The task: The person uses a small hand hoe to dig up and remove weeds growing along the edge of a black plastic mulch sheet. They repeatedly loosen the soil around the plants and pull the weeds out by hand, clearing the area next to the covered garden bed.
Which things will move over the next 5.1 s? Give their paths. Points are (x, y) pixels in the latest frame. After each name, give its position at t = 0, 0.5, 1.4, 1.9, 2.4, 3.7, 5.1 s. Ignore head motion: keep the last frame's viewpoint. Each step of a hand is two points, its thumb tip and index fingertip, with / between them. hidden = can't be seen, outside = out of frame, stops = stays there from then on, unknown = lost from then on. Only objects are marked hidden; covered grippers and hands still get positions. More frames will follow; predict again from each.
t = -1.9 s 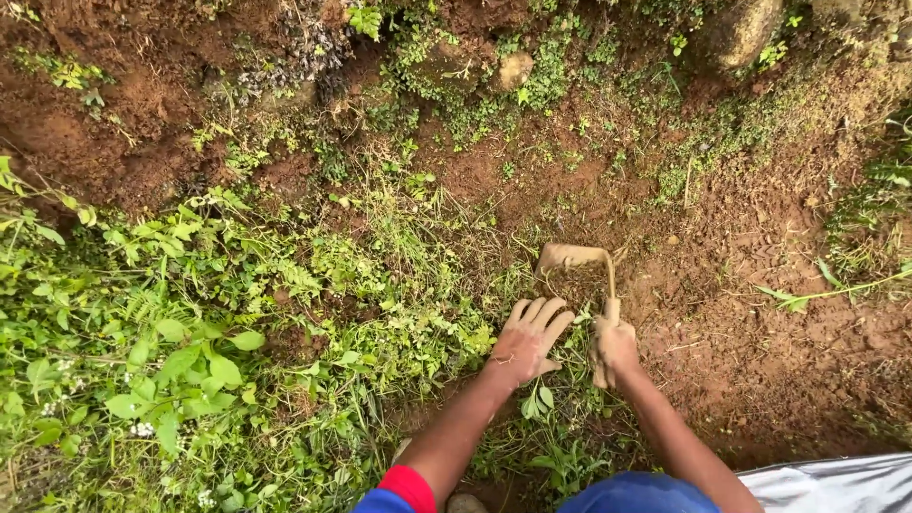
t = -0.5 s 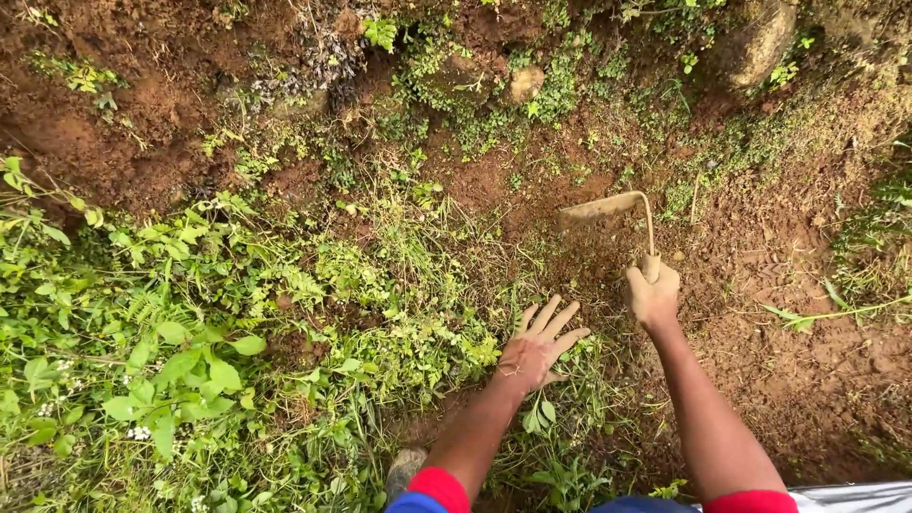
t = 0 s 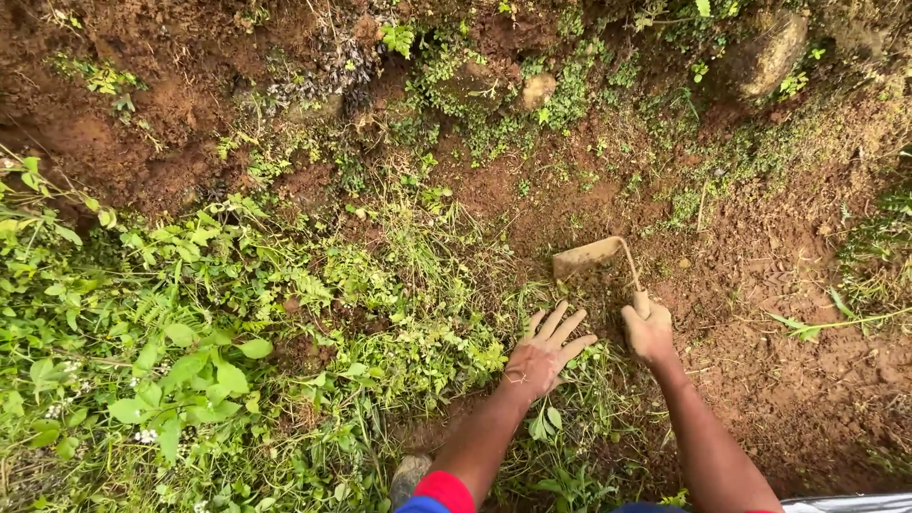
small hand hoe with wooden handle: (624, 249) (592, 249) (736, 262) (739, 264) (603, 317) (650, 300) (630, 341)
left hand: (567, 383)/(595, 341) (555, 383)/(586, 341) (569, 405)/(585, 368) (563, 403)/(583, 368) (550, 389)/(595, 340) (555, 405)/(594, 356) (531, 372)/(603, 351)
right hand: (621, 314)/(625, 328) (599, 313)/(603, 320) (655, 307)/(658, 311) (660, 300)/(663, 303) (586, 376)/(584, 382) (635, 332)/(630, 342) (600, 392)/(595, 401)

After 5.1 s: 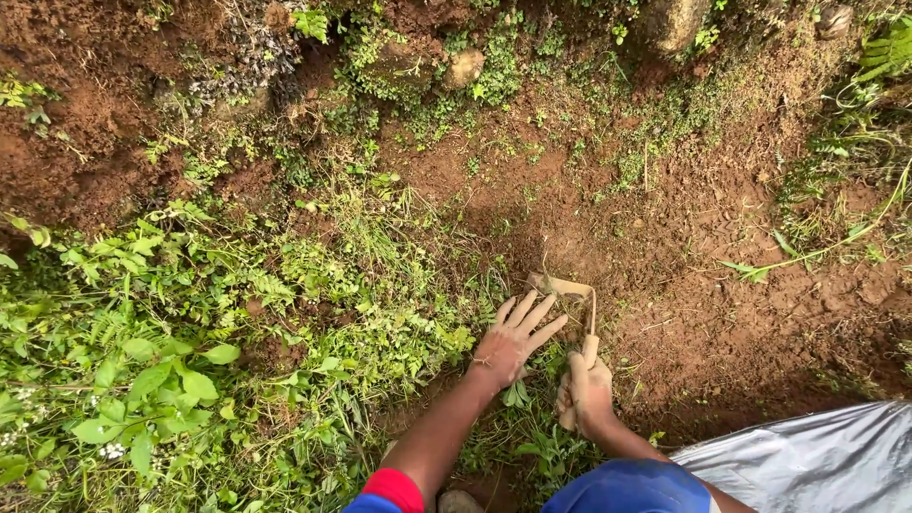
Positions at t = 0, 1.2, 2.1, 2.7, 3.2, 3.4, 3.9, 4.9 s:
small hand hoe with wooden handle: (593, 304) (579, 301) (685, 291) (603, 306) (618, 271) (599, 283) (580, 275) (557, 343)
left hand: (502, 346)/(567, 316) (441, 359)/(504, 396) (497, 411)/(542, 364) (503, 410)/(546, 361) (502, 408)/(545, 360) (500, 407)/(544, 359) (501, 408)/(543, 359) (517, 413)/(554, 366)
right hand: (571, 356)/(567, 366) (582, 357)/(585, 367) (637, 313)/(633, 318) (593, 341)/(592, 348) (594, 309)/(593, 316) (594, 305)/(594, 312) (579, 312)/(578, 319) (560, 386)/(564, 397)

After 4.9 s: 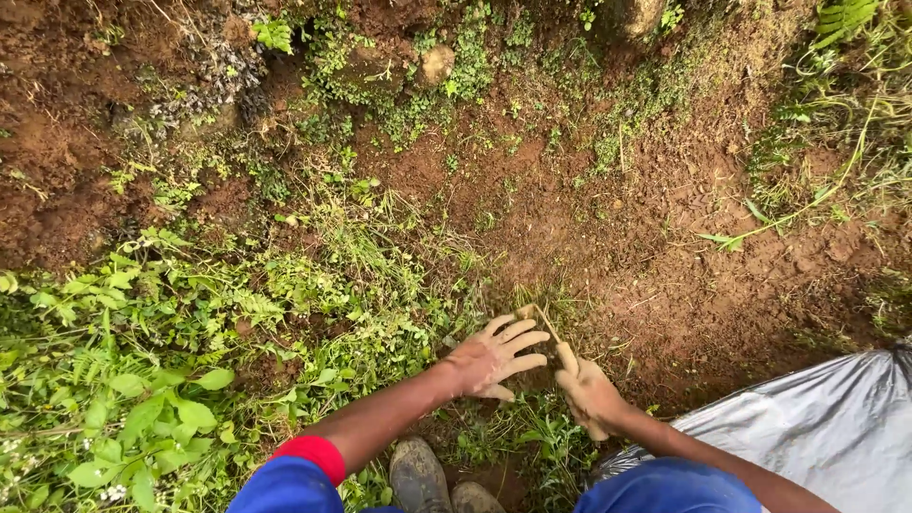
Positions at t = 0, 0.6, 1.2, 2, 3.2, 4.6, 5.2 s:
small hand hoe with wooden handle: (550, 328) (601, 285) (614, 273) (603, 242) (574, 287) (568, 344) (603, 284)
left hand: (518, 401)/(550, 352) (508, 392)/(532, 353) (510, 392)/(534, 352) (512, 391)/(535, 349) (491, 402)/(525, 354) (538, 432)/(550, 376) (515, 433)/(533, 387)
right hand: (557, 370)/(562, 379) (597, 306)/(595, 311) (589, 311)/(588, 314) (574, 294)/(574, 300) (569, 343)/(568, 357) (568, 393)/(573, 393) (590, 300)/(583, 306)

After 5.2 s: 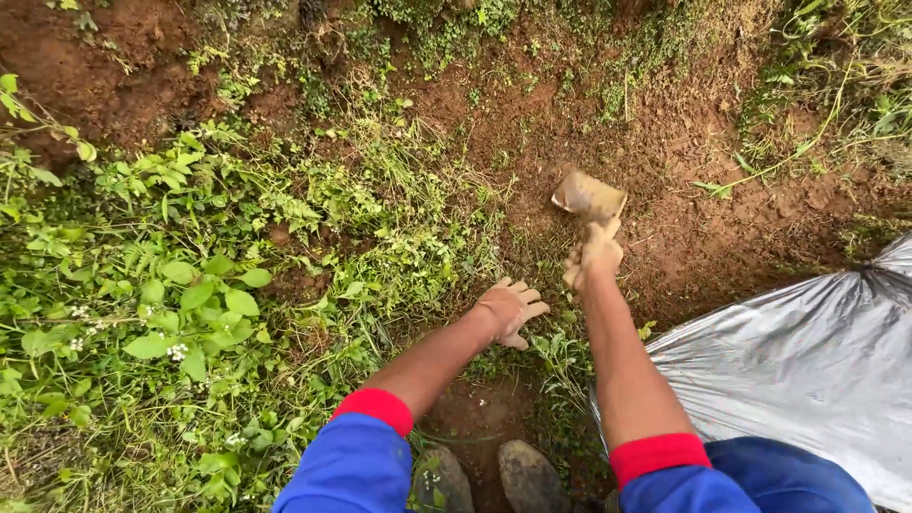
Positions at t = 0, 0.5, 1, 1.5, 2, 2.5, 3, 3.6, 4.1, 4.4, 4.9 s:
small hand hoe with wooden handle: (610, 215) (658, 283) (646, 263) (625, 263) (611, 270) (595, 271) (581, 274) (612, 229) (571, 229) (565, 251) (519, 324)
left hand: (528, 352)/(543, 314) (543, 357)/(553, 310) (538, 343)/(564, 291) (519, 324)/(555, 285) (521, 328)/(555, 285) (518, 321)/(560, 285) (505, 321)/(553, 290) (517, 345)/(538, 297) (515, 343)/(537, 297) (515, 338)/(544, 295) (473, 346)/(504, 335)
right hand: (598, 231)/(591, 238) (617, 289)/(618, 298) (609, 279)/(607, 285) (596, 280)/(597, 286) (584, 292)/(584, 297) (565, 302)/(567, 305) (553, 310)/(550, 314) (567, 262)/(567, 266) (552, 265)/(552, 268) (550, 291)/(548, 293) (478, 362)/(475, 369)

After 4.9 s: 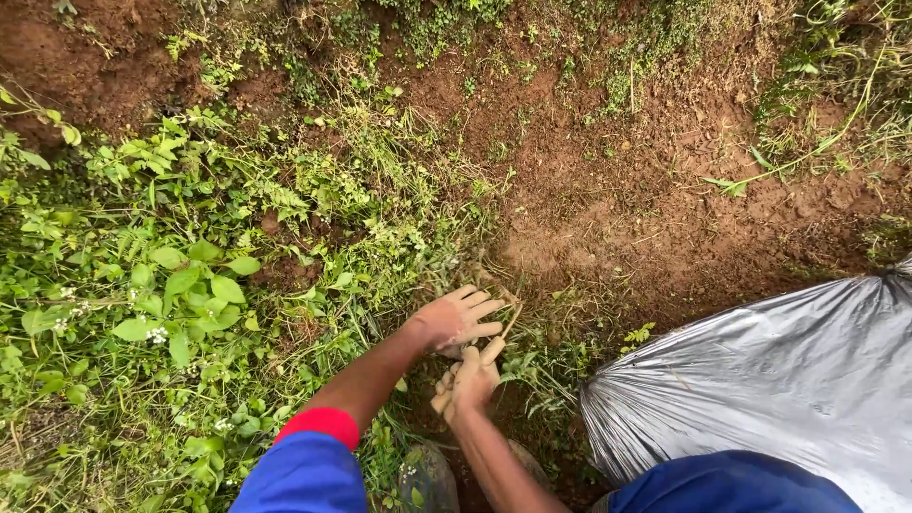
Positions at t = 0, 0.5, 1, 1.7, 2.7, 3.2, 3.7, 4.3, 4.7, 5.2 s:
small hand hoe with wooden handle: (512, 316) (633, 263) (564, 335) (644, 269) (648, 258) (708, 191) (683, 217) (680, 248) (596, 285) (549, 249)
left hand: (465, 337)/(497, 327) (462, 356)/(499, 320) (474, 364)/(530, 317) (478, 361)/(515, 321) (480, 362)/(516, 320) (492, 359)/(527, 318) (494, 360)/(528, 319) (496, 356)/(528, 317) (496, 357)/(541, 317) (495, 352)/(516, 303)
right hand: (468, 353)/(464, 360) (594, 290)/(595, 294) (504, 351)/(505, 355) (634, 277)/(609, 293) (613, 253)/(601, 262) (717, 240)/(723, 251) (709, 260)/(708, 268) (706, 284)/(708, 288) (609, 326)/(610, 330) (547, 267)/(549, 274)

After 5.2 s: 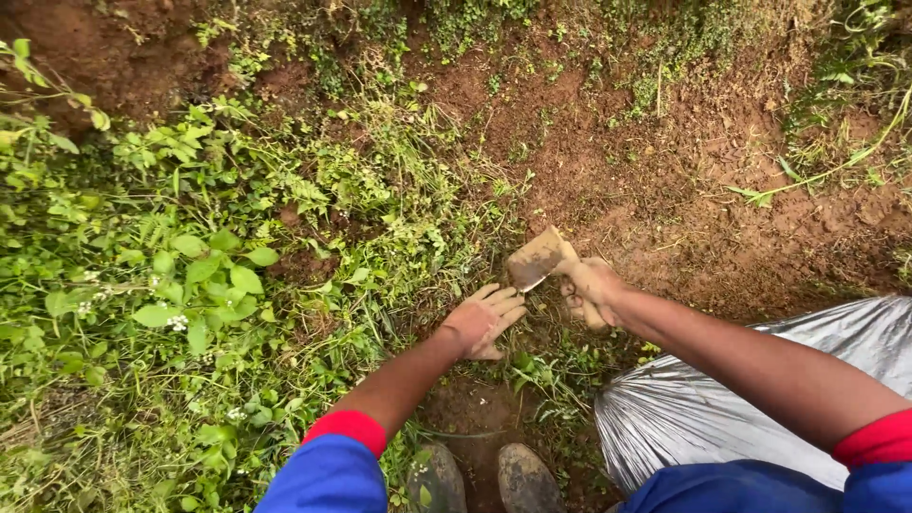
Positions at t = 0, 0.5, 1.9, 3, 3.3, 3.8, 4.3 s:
small hand hoe with wooden handle: (561, 256) (569, 144) (592, 112) (377, 113) (421, 193) (378, 170) (329, 199)
left hand: (502, 357)/(526, 308) (504, 362)/(521, 314) (493, 318)/(479, 258) (520, 335)/(506, 284) (518, 340)/(506, 287) stops
right hand: (559, 274)/(561, 282) (586, 199)/(598, 211) (556, 178)/(561, 192) (425, 165)/(426, 167) (455, 231)/(461, 232) (425, 206)/(433, 216) (377, 231)/(385, 232)

